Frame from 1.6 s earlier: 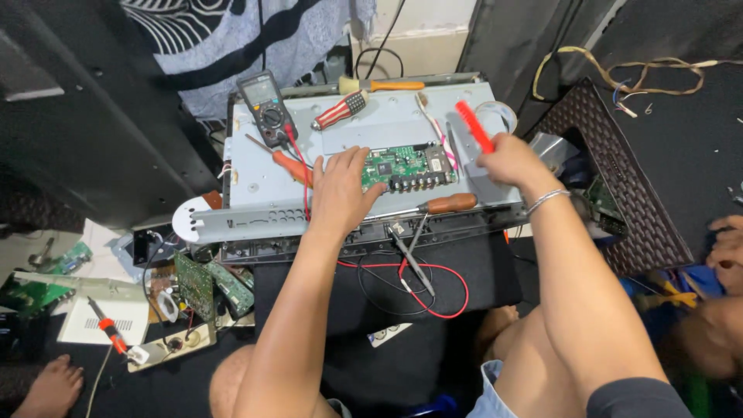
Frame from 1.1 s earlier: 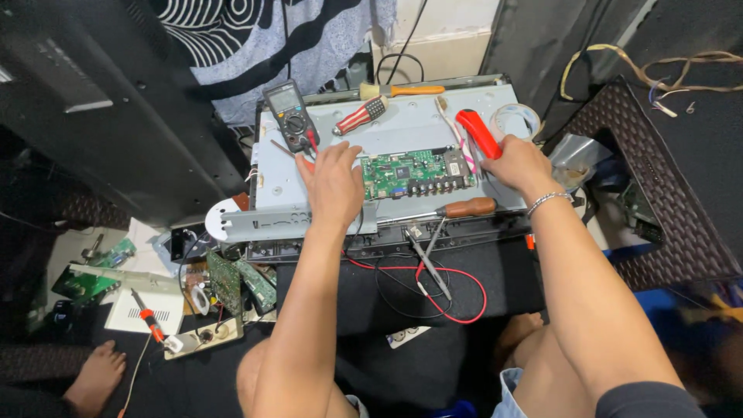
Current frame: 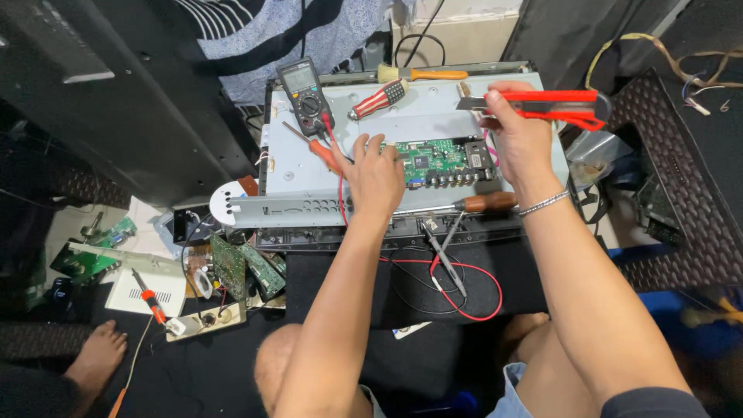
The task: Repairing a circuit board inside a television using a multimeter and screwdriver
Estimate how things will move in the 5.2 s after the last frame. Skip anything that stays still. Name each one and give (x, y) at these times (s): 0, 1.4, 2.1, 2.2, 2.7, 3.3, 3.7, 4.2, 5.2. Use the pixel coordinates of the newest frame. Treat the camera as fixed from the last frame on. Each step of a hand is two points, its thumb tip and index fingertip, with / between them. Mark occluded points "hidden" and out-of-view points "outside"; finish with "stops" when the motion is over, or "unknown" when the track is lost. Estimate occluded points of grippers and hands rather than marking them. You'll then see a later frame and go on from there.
red and black utility knife: (540, 106) (457, 137) (462, 141) (465, 140) (450, 146) (453, 143) (447, 148) stops
left hand: (398, 163)/(395, 155) (376, 167)/(376, 162) (370, 157)/(369, 158) (369, 158)/(368, 158) (379, 162)/(377, 157) (390, 179)/(377, 165) (391, 185)/(376, 167) (390, 185)/(372, 158) (391, 188)/(373, 159)
right hand: (486, 92)/(493, 85) (418, 140)/(416, 132) (422, 143)/(419, 131) (418, 145)/(417, 133) (405, 163)/(403, 150) (409, 159)/(408, 147) (406, 164)/(405, 150) stops

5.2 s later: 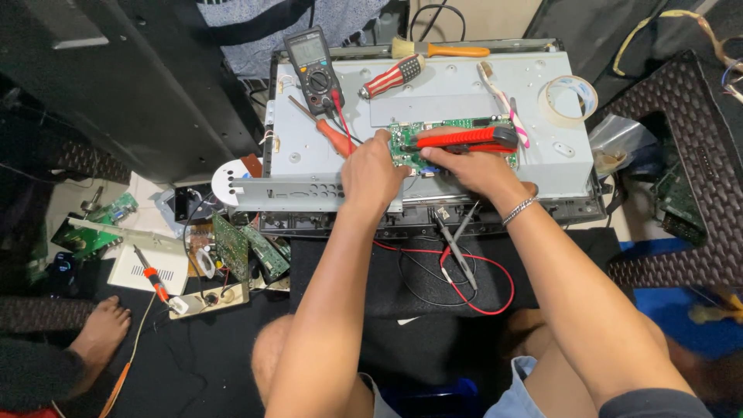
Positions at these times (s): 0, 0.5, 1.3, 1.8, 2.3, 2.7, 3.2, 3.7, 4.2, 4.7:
red and black utility knife: (466, 139) (499, 112) (488, 121) (485, 148) (481, 143) (474, 149) stops
left hand: (405, 174)/(386, 142) (409, 151)/(382, 128) (421, 121)/(426, 122) (419, 181)/(402, 121) (414, 182)/(405, 129) stops
right hand: (419, 150)/(418, 136) (448, 120)/(447, 117) (445, 129)/(441, 108) (437, 155)/(439, 151) (426, 154)/(428, 156) stops

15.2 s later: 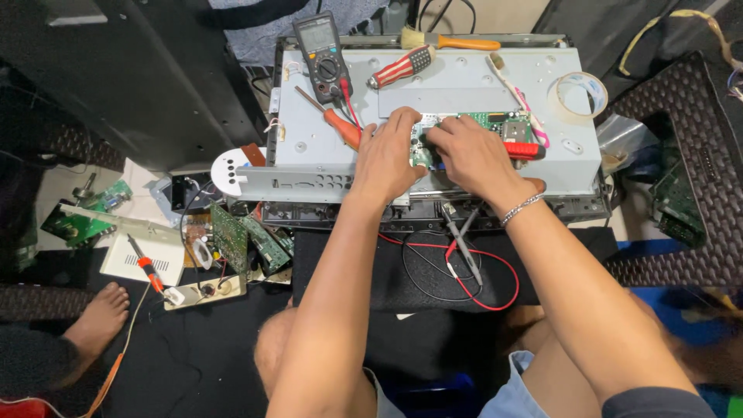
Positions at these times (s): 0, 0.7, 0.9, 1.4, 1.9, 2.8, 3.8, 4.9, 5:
red and black utility knife: (486, 146) (486, 148) (484, 148) (484, 148) (484, 150) (485, 148) (548, 141) hidden hidden
left hand: (422, 175)/(417, 121) (422, 173)/(419, 120) (422, 172)/(419, 119) (426, 173)/(419, 118) (427, 174)/(421, 120) (424, 173)/(420, 119) (428, 172)/(420, 117) (429, 140)/(417, 126) (428, 138)/(418, 129)
right hand: (439, 149)/(438, 146) (439, 152)/(438, 149) (437, 151)/(436, 149) (438, 151)/(438, 151) (443, 157)/(435, 148) (440, 148)/(437, 152) (547, 90)/(548, 79) (457, 137)/(463, 124) (472, 126)/(481, 113)

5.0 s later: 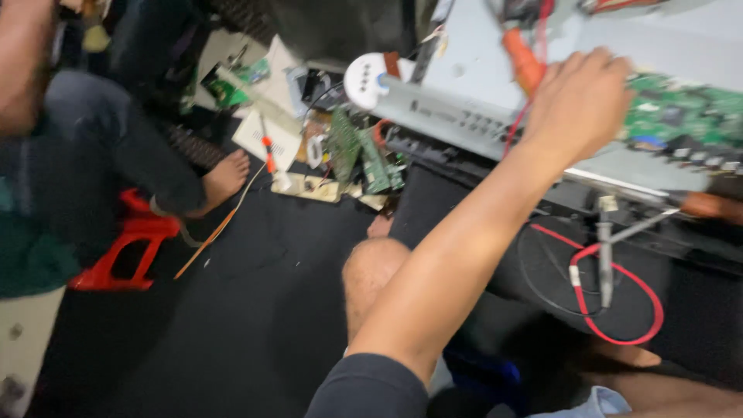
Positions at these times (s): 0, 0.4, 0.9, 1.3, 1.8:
left hand: (631, 96)/(621, 81) (620, 91)/(608, 89) (637, 63)/(633, 64) (638, 78)/(637, 75) (626, 65)/(630, 66)
right hand: (697, 97)/(722, 82) (727, 81)/(742, 46) (662, 77)/(656, 77) (658, 89)/(655, 87) outside

